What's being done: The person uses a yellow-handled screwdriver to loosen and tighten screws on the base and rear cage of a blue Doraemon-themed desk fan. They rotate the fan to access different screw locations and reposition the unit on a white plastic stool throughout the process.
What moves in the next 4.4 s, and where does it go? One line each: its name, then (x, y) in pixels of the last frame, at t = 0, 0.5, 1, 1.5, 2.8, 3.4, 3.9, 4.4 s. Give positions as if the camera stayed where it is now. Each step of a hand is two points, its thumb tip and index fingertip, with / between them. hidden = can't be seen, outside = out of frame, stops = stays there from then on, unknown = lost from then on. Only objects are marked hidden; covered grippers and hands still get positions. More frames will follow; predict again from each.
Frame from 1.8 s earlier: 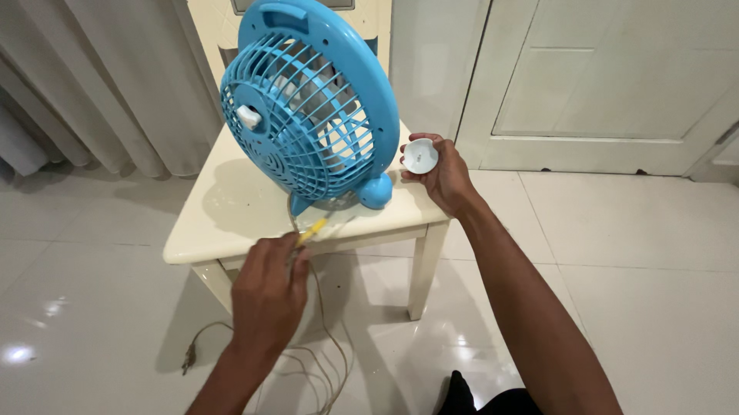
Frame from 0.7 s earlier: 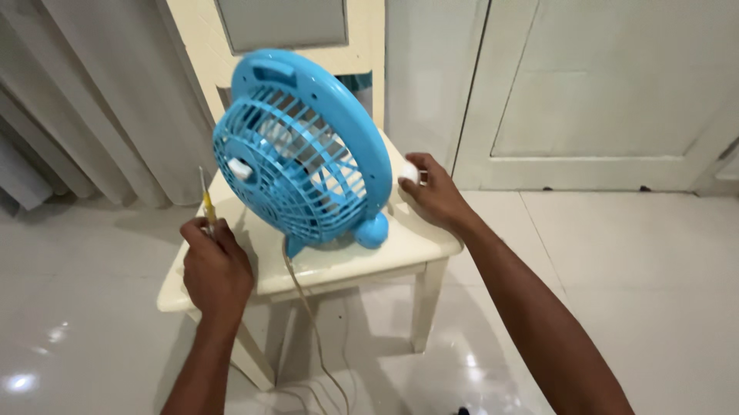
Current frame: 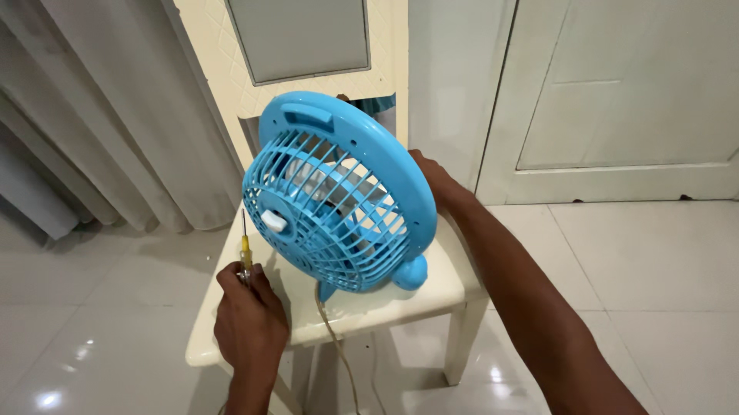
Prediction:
yellow-handled screwdriver: (246, 251) (244, 253) (242, 250) (236, 251) (245, 234) (252, 249) stops
white plastic foot cap: (416, 183) (404, 171) hidden hidden hidden hidden hidden hidden
left hand: (260, 269)/(241, 269) (259, 273)/(239, 270) (257, 267)/(237, 268) (252, 270)/(232, 258) (271, 258)/(262, 238) (283, 268)/(282, 255) stops
right hand: (389, 174)/(398, 161) (396, 187)/(404, 157) (405, 172)/(409, 153) (429, 193)/(417, 171) (433, 165)/(420, 159) (438, 155)/(412, 159) (441, 161)/(414, 175) (395, 146)/(418, 105)

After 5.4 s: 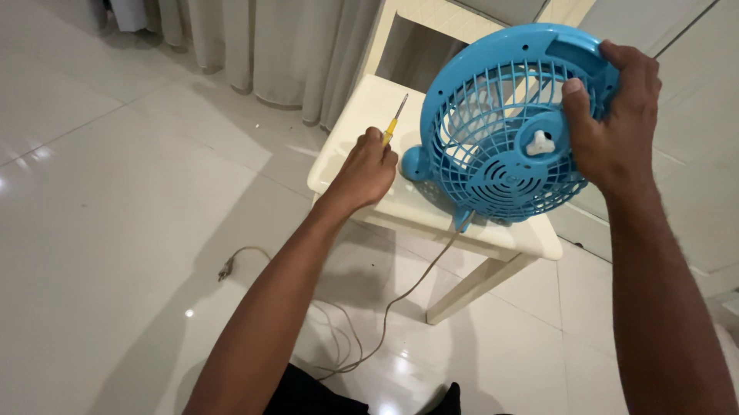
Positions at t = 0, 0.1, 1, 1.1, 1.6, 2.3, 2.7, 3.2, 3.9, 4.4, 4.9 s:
yellow-handled screwdriver: (389, 130) (385, 141) (396, 187) (398, 185) (402, 177) stops
left hand: (394, 150)/(382, 145) (385, 171)/(375, 150) (389, 212)/(385, 198) (391, 211)/(388, 196) (393, 215)/(400, 198) (396, 215)/(398, 193) (398, 209)/(397, 187) (401, 200)/(398, 177) (402, 200)/(397, 177) (399, 209)/(397, 191) (401, 203)/(398, 187)
right hand: (574, 89)/(607, 57) (569, 92)/(608, 57) (580, 79)/(611, 52) (581, 77)/(611, 52) (575, 74)/(605, 51) (574, 71)/(604, 50) (574, 74)/(602, 51) stops

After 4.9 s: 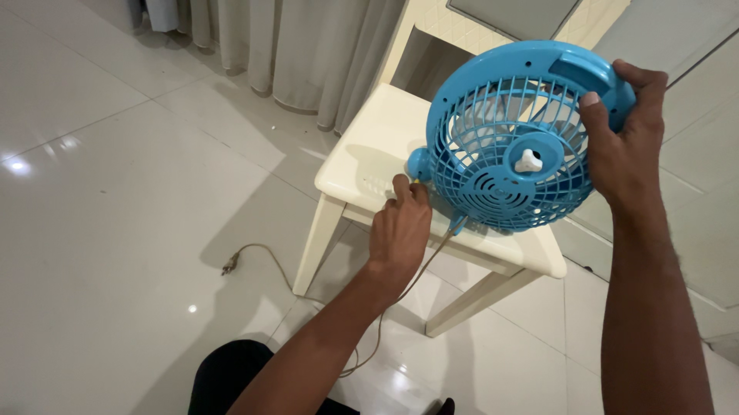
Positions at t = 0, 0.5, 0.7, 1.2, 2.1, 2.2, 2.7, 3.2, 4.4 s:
yellow-handled screwdriver: (416, 182) (415, 182) (416, 183) (414, 183) (407, 191) (403, 175) (499, 109) (546, 104) (516, 87)
left hand: (410, 211)/(408, 196) (404, 217)/(405, 195) (410, 210)/(408, 196) (404, 219)/(406, 198) (410, 208)/(389, 208) (407, 194)/(388, 189) (507, 127)/(483, 127) (571, 145)/(534, 107) (532, 119)/(509, 106)
right hand: (591, 101)/(620, 79) (592, 102)/(623, 79) (591, 102)/(621, 78) (588, 100)/(619, 78) (592, 95)/(622, 75) (593, 98)/(621, 74) (589, 103)/(619, 73) (612, 137)/(632, 106) (493, 238)/(519, 220)

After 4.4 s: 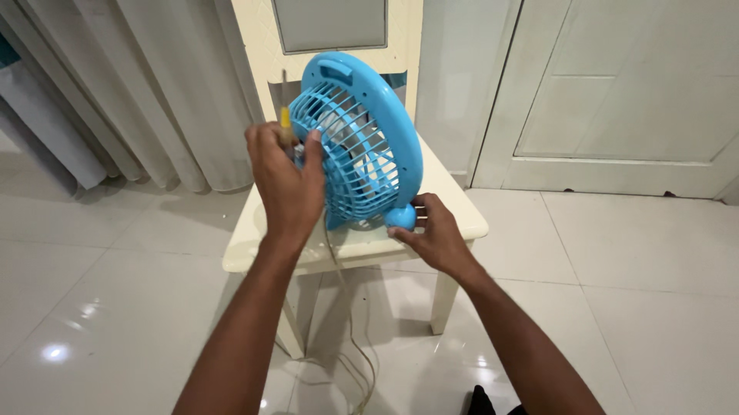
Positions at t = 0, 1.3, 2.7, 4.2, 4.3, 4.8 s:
blue Doraemon desk fan: (358, 144) (336, 149) (329, 137) stops
yellow-handled screwdriver: (285, 121) (262, 137) (238, 184) stops
white plastic foot cap: hidden (391, 178) (391, 192) (395, 195) (396, 195) (449, 181)
left hand: (318, 136)/(292, 137) (328, 172)/(272, 139) (284, 182)/(266, 182) (288, 180)/(264, 190) stops
right hand: (391, 232)/(409, 202) (401, 207)/(413, 188) (382, 214)/(396, 176) (388, 212)/(402, 179) (389, 213)/(403, 181) (440, 191)/(460, 170)

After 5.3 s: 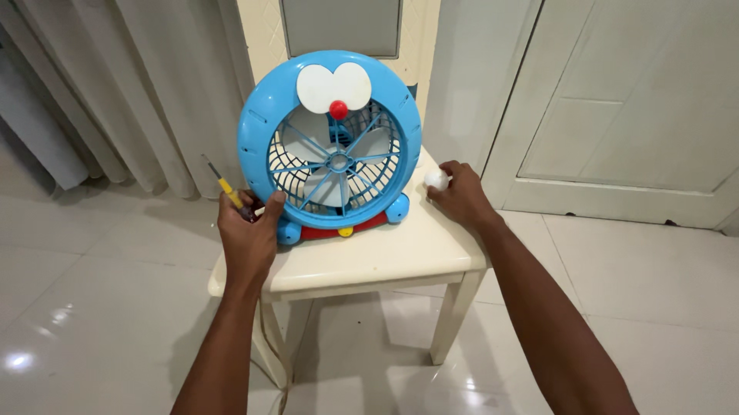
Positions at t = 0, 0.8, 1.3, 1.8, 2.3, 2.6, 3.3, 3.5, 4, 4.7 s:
blue Doraemon desk fan: (331, 148) (334, 145) (331, 145) (327, 145) (328, 146) (326, 155) (341, 149) (346, 150) (356, 147) (356, 142)
yellow-handled screwdriver: (230, 193) (229, 192) (229, 192) (223, 189) (231, 184) (246, 202) (344, 230) (364, 237) (352, 222) (375, 219)
white plastic foot cap: (436, 180) (434, 170) (431, 174) (420, 174) (420, 174) (420, 174) (420, 174) (420, 174) hidden hidden
left hand: (281, 191)/(256, 201) (281, 193)/(255, 202) (279, 192)/(253, 202) (268, 188)/(247, 194) (278, 196)/(251, 198) (299, 206)/(262, 208) (366, 240)/(352, 232) (372, 252)/(363, 241) (349, 243)/(348, 216) (366, 249)/(360, 229)
right hand: (429, 190)/(442, 170) (425, 179)/(442, 153) (422, 187)/(442, 156) (418, 222)/(434, 196) (422, 218)/(429, 203) (419, 221)/(426, 205) (358, 254)/(377, 206) (365, 235)/(385, 205) (390, 215)/(405, 191) (412, 197)/(413, 186)

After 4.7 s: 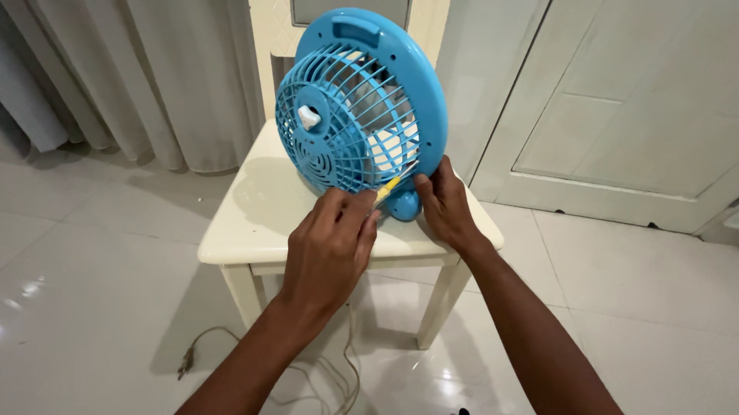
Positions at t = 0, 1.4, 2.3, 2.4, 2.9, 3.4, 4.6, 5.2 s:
yellow-handled screwdriver: (388, 188) (414, 173) (420, 184) (420, 183) (429, 178) (425, 158) (421, 161) (420, 163)
left hand: (377, 218)/(373, 196) (405, 204)/(399, 177) (411, 211)/(406, 189) (411, 212)/(405, 189) (411, 213)/(413, 186) (410, 187)/(413, 171) (394, 209)/(416, 177) (404, 201)/(418, 176)
right hand: (419, 172)/(419, 163) (432, 165)/(410, 160) (436, 167)/(407, 163) (435, 167)/(408, 167) (433, 168)/(413, 156) (429, 166)/(416, 155) (417, 173)/(419, 159) (417, 175)/(415, 156)

